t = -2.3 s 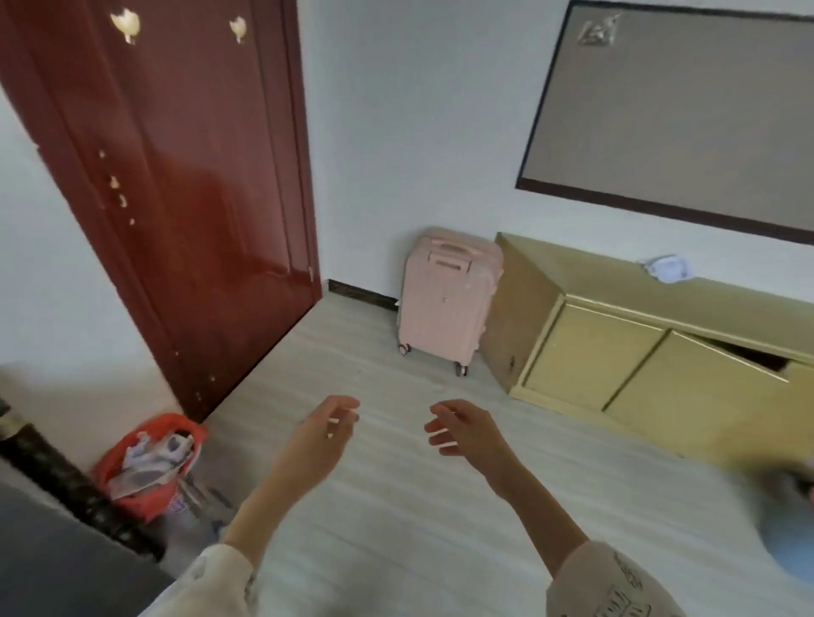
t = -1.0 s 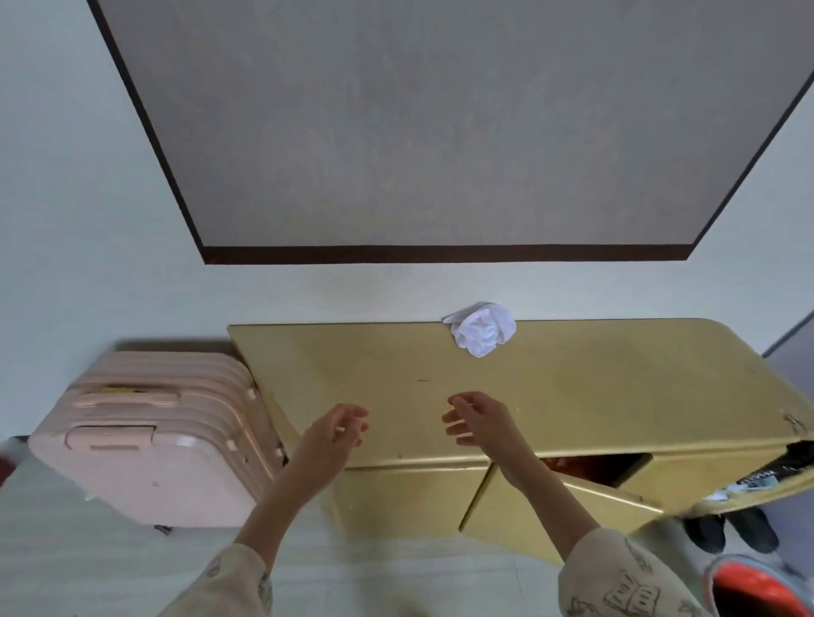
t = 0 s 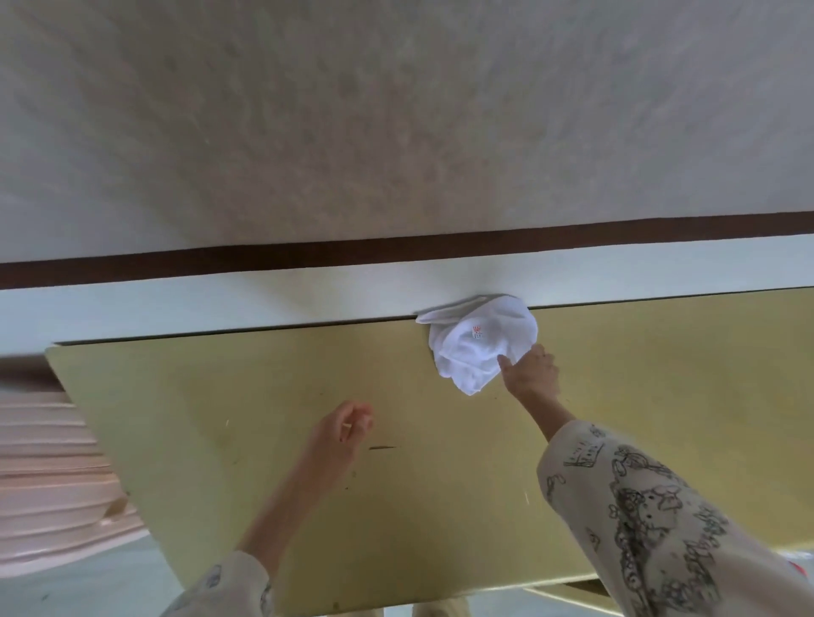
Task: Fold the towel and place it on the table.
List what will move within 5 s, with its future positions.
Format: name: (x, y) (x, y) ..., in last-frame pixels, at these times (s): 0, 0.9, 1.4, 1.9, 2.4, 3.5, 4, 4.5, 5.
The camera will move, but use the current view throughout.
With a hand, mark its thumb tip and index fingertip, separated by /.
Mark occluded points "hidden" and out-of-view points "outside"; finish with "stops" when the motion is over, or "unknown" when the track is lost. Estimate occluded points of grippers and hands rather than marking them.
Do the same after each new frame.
white towel with small label: (486, 338) (516, 354) (375, 352) (289, 395) (361, 503) (368, 474) stops
left hand: (371, 415)/(377, 416) (488, 354)/(476, 355) (238, 320)/(245, 312) (182, 407)/(177, 404) (272, 532)/(275, 529) (284, 438)/(286, 448) (284, 436)/(276, 448) (347, 477)/(348, 447) (355, 480)/(341, 439)
right hand: (505, 356)/(535, 353) (541, 264)/(517, 270) (474, 258)/(472, 255) (452, 369)/(438, 368) (439, 507)/(443, 509) (435, 421)/(439, 424) (430, 419)/(440, 424) (382, 466)/(383, 441) (377, 480)/(390, 430)

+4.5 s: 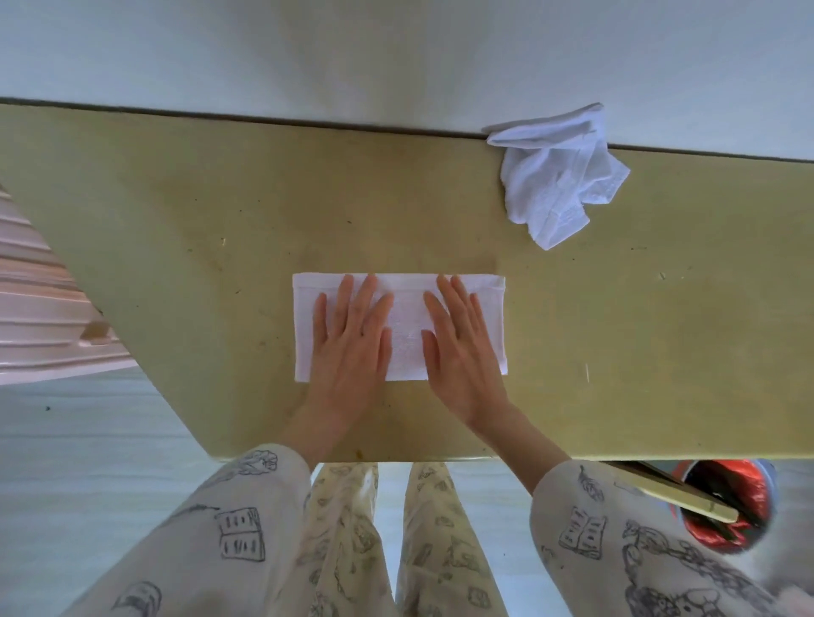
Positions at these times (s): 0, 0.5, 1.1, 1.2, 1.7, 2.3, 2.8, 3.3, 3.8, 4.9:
white towel with small label: (402, 327) (401, 325) (403, 328) (403, 329) (406, 326) (422, 329) (453, 323) (457, 322) stops
left hand: (379, 328)/(382, 296) (387, 334)/(373, 285) (314, 332)/(278, 308) (314, 335)/(271, 335) (328, 324)/(298, 325) (352, 282)/(353, 296) (485, 300)/(470, 296) (485, 324)/(484, 310) (461, 348)/(450, 319) (467, 356)/(452, 319)
right hand: (429, 320)/(430, 292) (414, 338)/(434, 283) (416, 330)/(438, 273) (405, 327)/(418, 275) (389, 335)/(399, 288) (459, 298)/(441, 283) (512, 311)/(495, 317) (496, 303)/(492, 312) (504, 300)/(500, 305) (514, 313)/(511, 295)

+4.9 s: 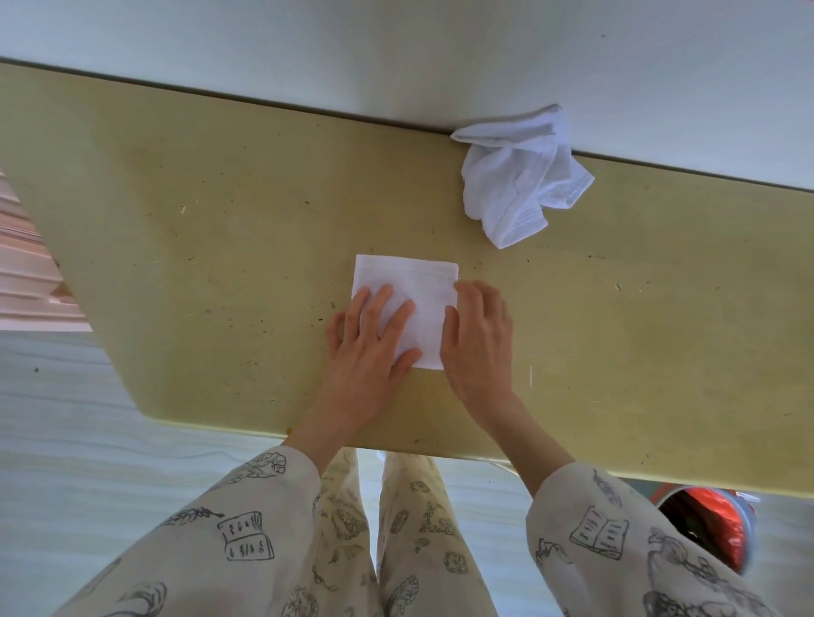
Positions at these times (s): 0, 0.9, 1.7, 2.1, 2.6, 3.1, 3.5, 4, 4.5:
white towel with small label: (406, 312) (402, 310) (400, 309) (402, 311) (409, 312) (406, 314) (405, 315) (392, 327) outside
left hand: (410, 346)/(401, 308) (371, 347)/(373, 301) (349, 364)/(362, 301) (384, 300)/(380, 262) (385, 305)/(376, 261) (383, 305)/(377, 262) (379, 310)/(375, 267) (324, 334)/(318, 297) outside
right hand: (455, 305)/(457, 289) (411, 305)/(429, 264) (410, 305)/(429, 264) (409, 305)/(427, 267) (452, 281)/(461, 257) (441, 277)/(446, 291) (436, 276)/(445, 280) (397, 294)/(406, 306) outside

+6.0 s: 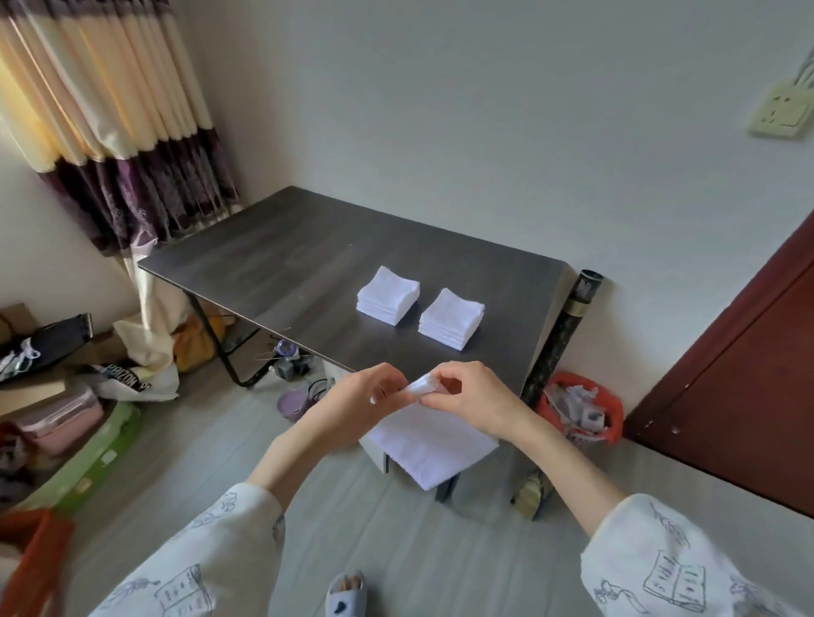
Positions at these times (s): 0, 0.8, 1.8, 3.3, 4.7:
white towel with small label: (426, 435) (451, 289) (452, 311) (453, 306) hidden
left hand: (414, 395)/(409, 393) (442, 260)/(442, 275) (442, 291)/(444, 293) (440, 285)/(440, 284) unknown
right hand: (418, 397)/(419, 395) (475, 282)/(468, 294) (482, 303)/(481, 311) (492, 316)/(493, 325) unknown

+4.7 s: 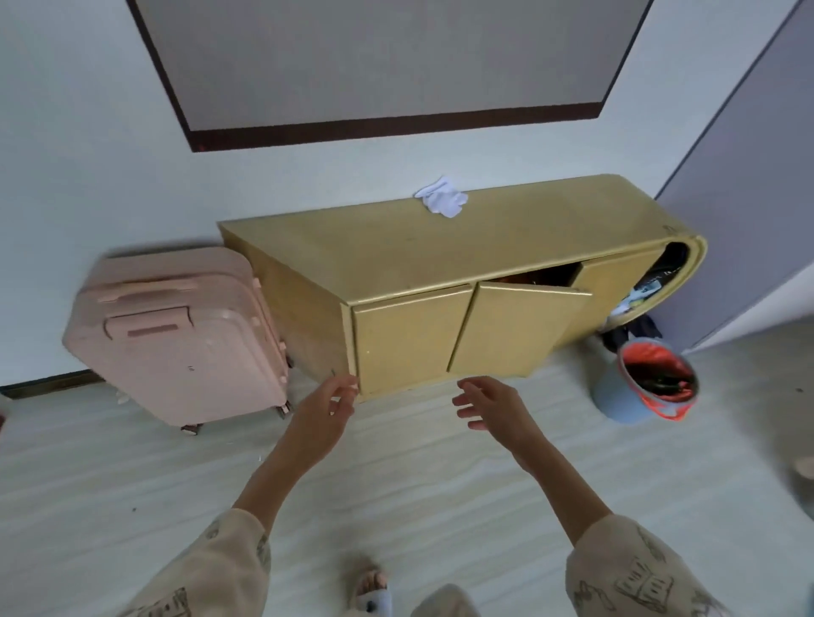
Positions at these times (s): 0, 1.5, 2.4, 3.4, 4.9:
white towel: (441, 197) (458, 151) (496, 104) (474, 101) (464, 176)
left hand: (351, 390)/(357, 382) (454, 213)/(444, 211) (449, 149)/(456, 151) (447, 116)/(446, 115) (419, 227)/(418, 229)
right hand: (466, 383)/(456, 385) (479, 236)/(481, 218) (475, 172)/(469, 178) (462, 132)/(457, 137) (481, 217)/(480, 220)

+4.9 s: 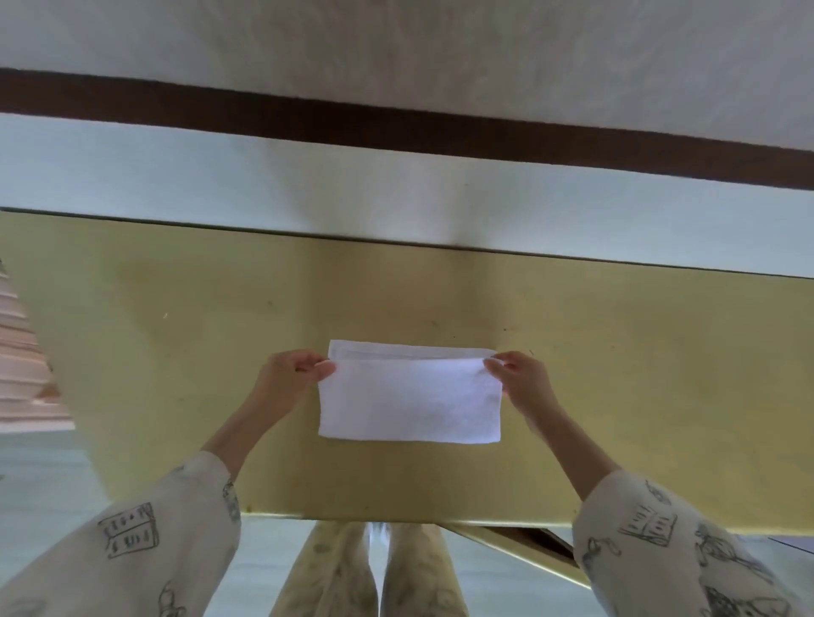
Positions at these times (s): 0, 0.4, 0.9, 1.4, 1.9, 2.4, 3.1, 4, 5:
white towel: (410, 394) (412, 389) (411, 388) (411, 384) (409, 387) (411, 385) (412, 387) (458, 390) (461, 394)
left hand: (332, 364)/(332, 365) (339, 342)/(338, 346) (339, 340)/(339, 346) (333, 342)/(329, 332) (393, 390)/(390, 352) (338, 367)/(327, 342) (351, 375)/(323, 369) (457, 369)/(448, 367) (449, 410)/(453, 396)
right hand: (486, 364)/(484, 363) (489, 353)/(488, 359) (490, 348)/(493, 361) (480, 351)/(493, 341) (420, 388)/(443, 351) (423, 385)/(443, 344) (397, 399)/(404, 359) (493, 390)/(480, 386) (496, 381)/(493, 386)

